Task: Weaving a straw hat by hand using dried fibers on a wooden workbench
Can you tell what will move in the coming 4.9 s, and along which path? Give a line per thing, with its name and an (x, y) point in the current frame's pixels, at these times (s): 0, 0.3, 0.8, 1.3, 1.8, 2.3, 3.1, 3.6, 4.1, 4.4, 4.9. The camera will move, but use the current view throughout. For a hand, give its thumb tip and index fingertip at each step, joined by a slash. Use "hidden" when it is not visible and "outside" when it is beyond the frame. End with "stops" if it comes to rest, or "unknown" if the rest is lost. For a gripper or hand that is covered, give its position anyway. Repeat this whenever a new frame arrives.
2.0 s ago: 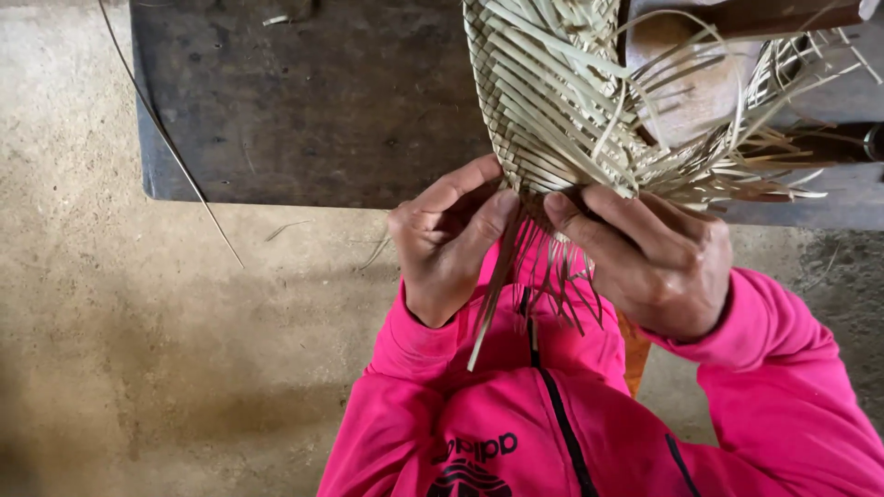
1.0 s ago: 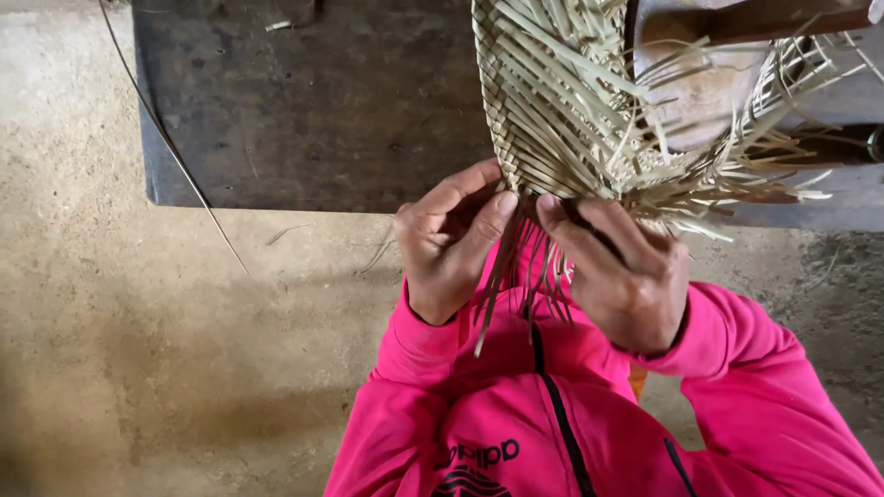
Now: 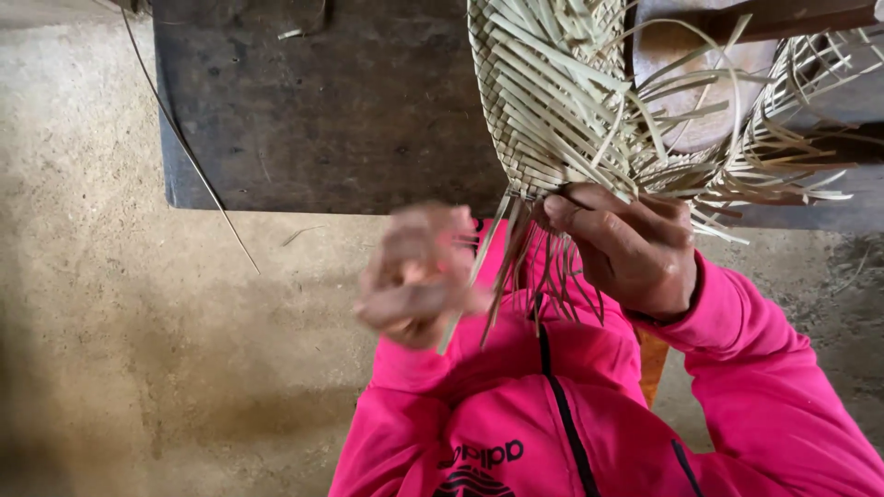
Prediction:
partly woven straw hat: (608, 99) (607, 102) (605, 102) (606, 102) (606, 96) (601, 101) (609, 109) (609, 113) (612, 141) (588, 139) (582, 115)
left hand: (469, 305)/(492, 295) (495, 206)/(503, 206) (506, 185)/(507, 193) (520, 178)/(487, 156) (511, 188)/(471, 140) (536, 209)/(443, 133) (529, 194)/(411, 150) (521, 192)/(438, 153) (545, 200)/(524, 141) (555, 207)/(536, 147) (523, 234)/(522, 203)
right hand: (564, 211)/(550, 208) (565, 208)/(548, 214) (557, 208)/(546, 213) (550, 206)/(538, 210) (575, 215)/(539, 202) (553, 223)/(536, 202) (613, 247)/(573, 221) (661, 270)/(607, 239) (746, 273)/(713, 307) (680, 246)/(667, 234) (675, 228)/(695, 190)

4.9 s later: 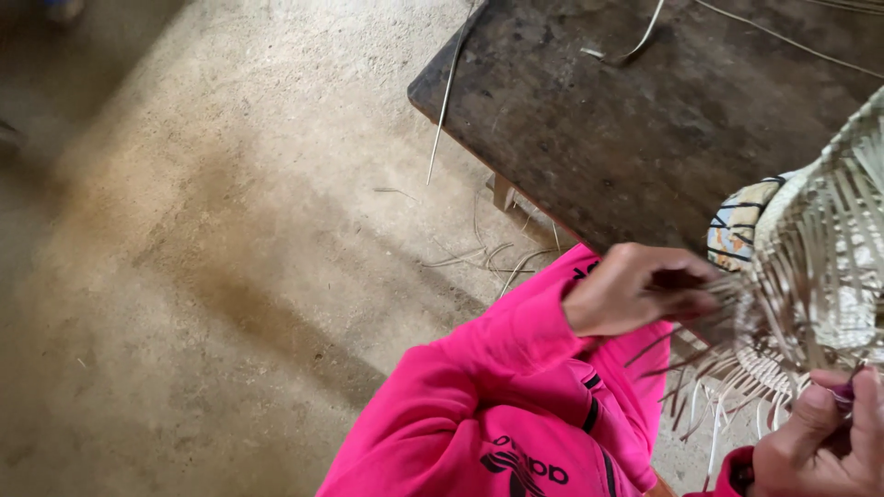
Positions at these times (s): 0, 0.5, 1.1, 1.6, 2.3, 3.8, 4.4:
partly woven straw hat: (826, 255) (862, 266) outside outside outside outside outside
left hand: (707, 304)/(718, 284) (570, 277)/(586, 275) (742, 298)/(744, 274) (767, 308)/(756, 306) (768, 300)/(747, 306) (772, 291)/(756, 310) (765, 293)/(755, 306)
right hand: (826, 392)/(871, 374) (881, 426)/outside (798, 367)/(775, 337) (822, 355)/(803, 339) (796, 361)/(775, 325) (772, 380)/(766, 323) (829, 354)/(782, 319)

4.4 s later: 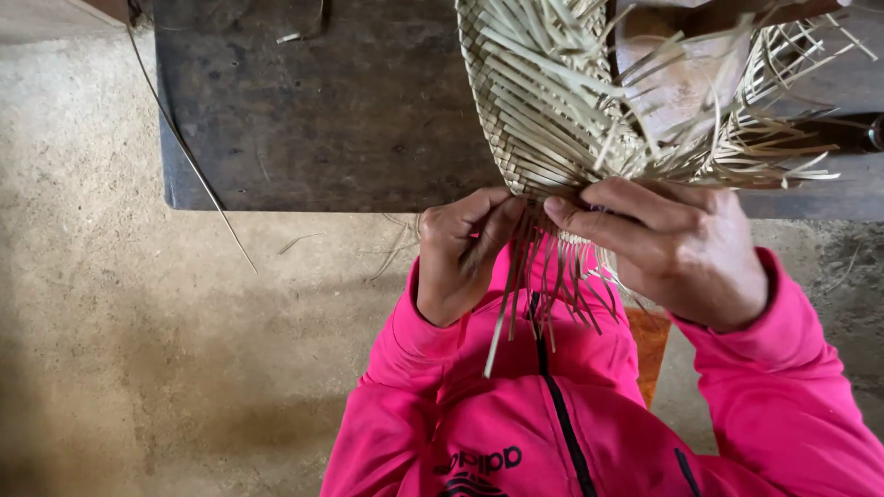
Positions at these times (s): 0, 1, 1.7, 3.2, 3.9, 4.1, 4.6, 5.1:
partly woven straw hat: (599, 97) (608, 107) (613, 44) (636, 15) (711, 23) (706, 25) (715, 25) (762, 31)
left hand: (514, 205)/(522, 216) (518, 224)/(528, 214) (432, 301)/(455, 292) (455, 170)/(445, 138) (538, 158)/(530, 123) (529, 150)/(524, 117) (558, 181)/(561, 185) (609, 259)/(590, 245)
right hand: (611, 207)/(553, 208) (579, 219)/(560, 223) (563, 240)/(541, 223) (597, 197)/(578, 189) (633, 211)/(612, 208) (629, 215)/(610, 211) (634, 212)/(610, 195) (632, 214)/(615, 194)

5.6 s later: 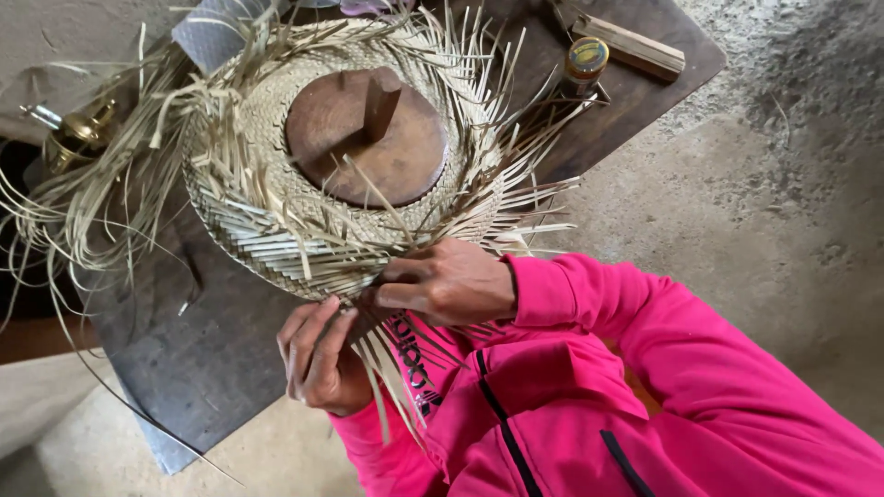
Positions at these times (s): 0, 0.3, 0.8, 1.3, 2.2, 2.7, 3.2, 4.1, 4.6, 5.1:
partly woven straw hat: (345, 163) (337, 170) (336, 172) (333, 203) (317, 202) (317, 223) (328, 228) (340, 227) (326, 227) (338, 236)
left hand: (351, 317)/(350, 310) (310, 368)/(328, 367) (326, 393)/(320, 393) (354, 306)/(345, 313) (337, 298)/(326, 303) (327, 302)/(286, 307) (332, 309)/(283, 286) (354, 309)/(295, 287) (319, 312)/(258, 317) (288, 324)/(256, 321)
right hand: (397, 292)/(385, 296) (395, 295)/(367, 295) (413, 294)/(366, 296) (393, 305)/(375, 316) (363, 294)/(351, 301) (349, 302)/(347, 306) (372, 296)/(363, 290) (384, 301)/(355, 294) (428, 295)/(355, 291) (492, 271)/(448, 288)

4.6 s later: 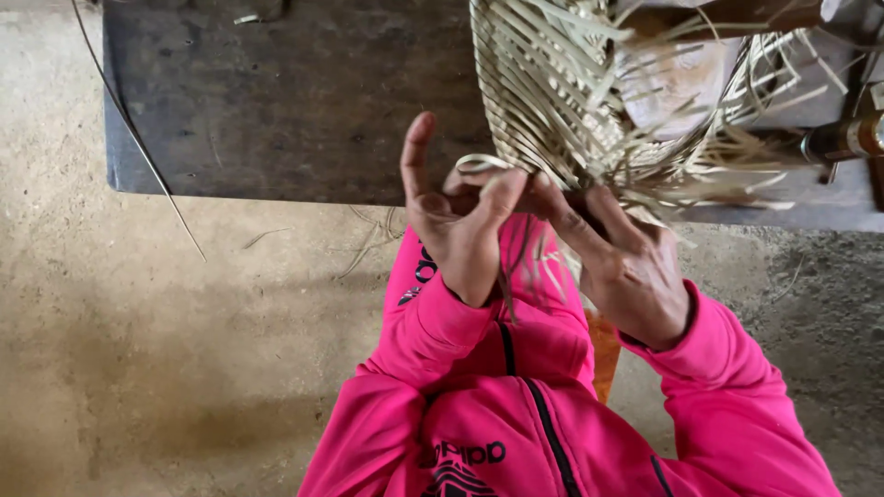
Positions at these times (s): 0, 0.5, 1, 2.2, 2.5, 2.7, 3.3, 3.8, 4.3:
partly woven straw hat: (601, 90) (580, 106) (571, 79) (565, 74) (564, 71) (560, 76) (559, 84) stops
left hand: (513, 175)/(426, 121) (480, 162)/(436, 128) (472, 168)/(473, 135) (490, 156)/(488, 133) (481, 159)/(480, 130) (469, 168)/(471, 133) (484, 172)/(489, 154) (468, 177)/(476, 155) (450, 200)/(460, 167)
right hand: (600, 239)/(548, 180) (652, 259)/(606, 243) (527, 211)/(503, 202) (539, 182)/(513, 182) (537, 189)/(509, 179) (541, 190)/(507, 185) (532, 188)/(510, 189) (548, 199)/(513, 190) (530, 191)/(512, 191)

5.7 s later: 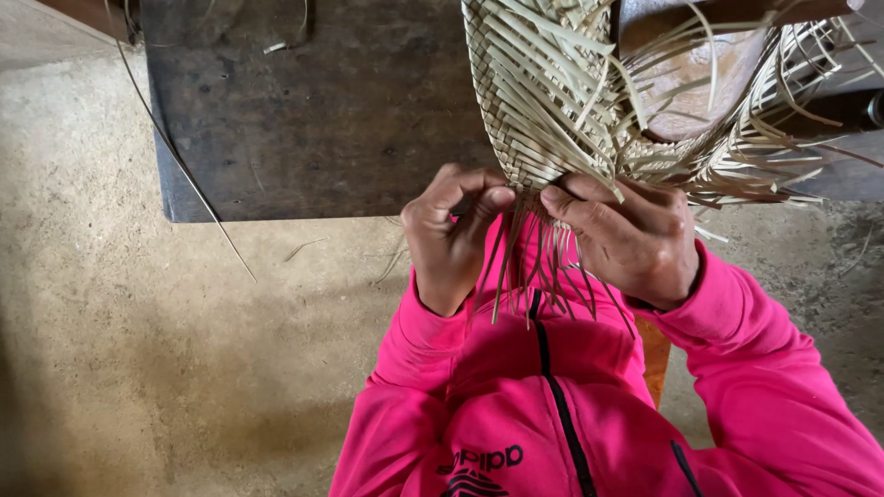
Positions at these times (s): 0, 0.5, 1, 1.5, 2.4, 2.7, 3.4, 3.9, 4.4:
left hand: (509, 183)/(508, 188) (513, 191)/(507, 186) (490, 200)/(452, 150) (524, 188)/(414, 143) (518, 187)/(460, 154) (515, 193)/(478, 154) (515, 197)/(483, 159) (531, 194)/(503, 163) (529, 191)/(505, 156)
right hand: (567, 198)/(549, 204) (564, 199)/(550, 186) (570, 213)/(537, 196) (583, 219)/(533, 200) (743, 290)/(731, 302) (605, 257)/(579, 238) (609, 215)/(560, 198) (581, 207)/(554, 195) (598, 201)/(551, 200)

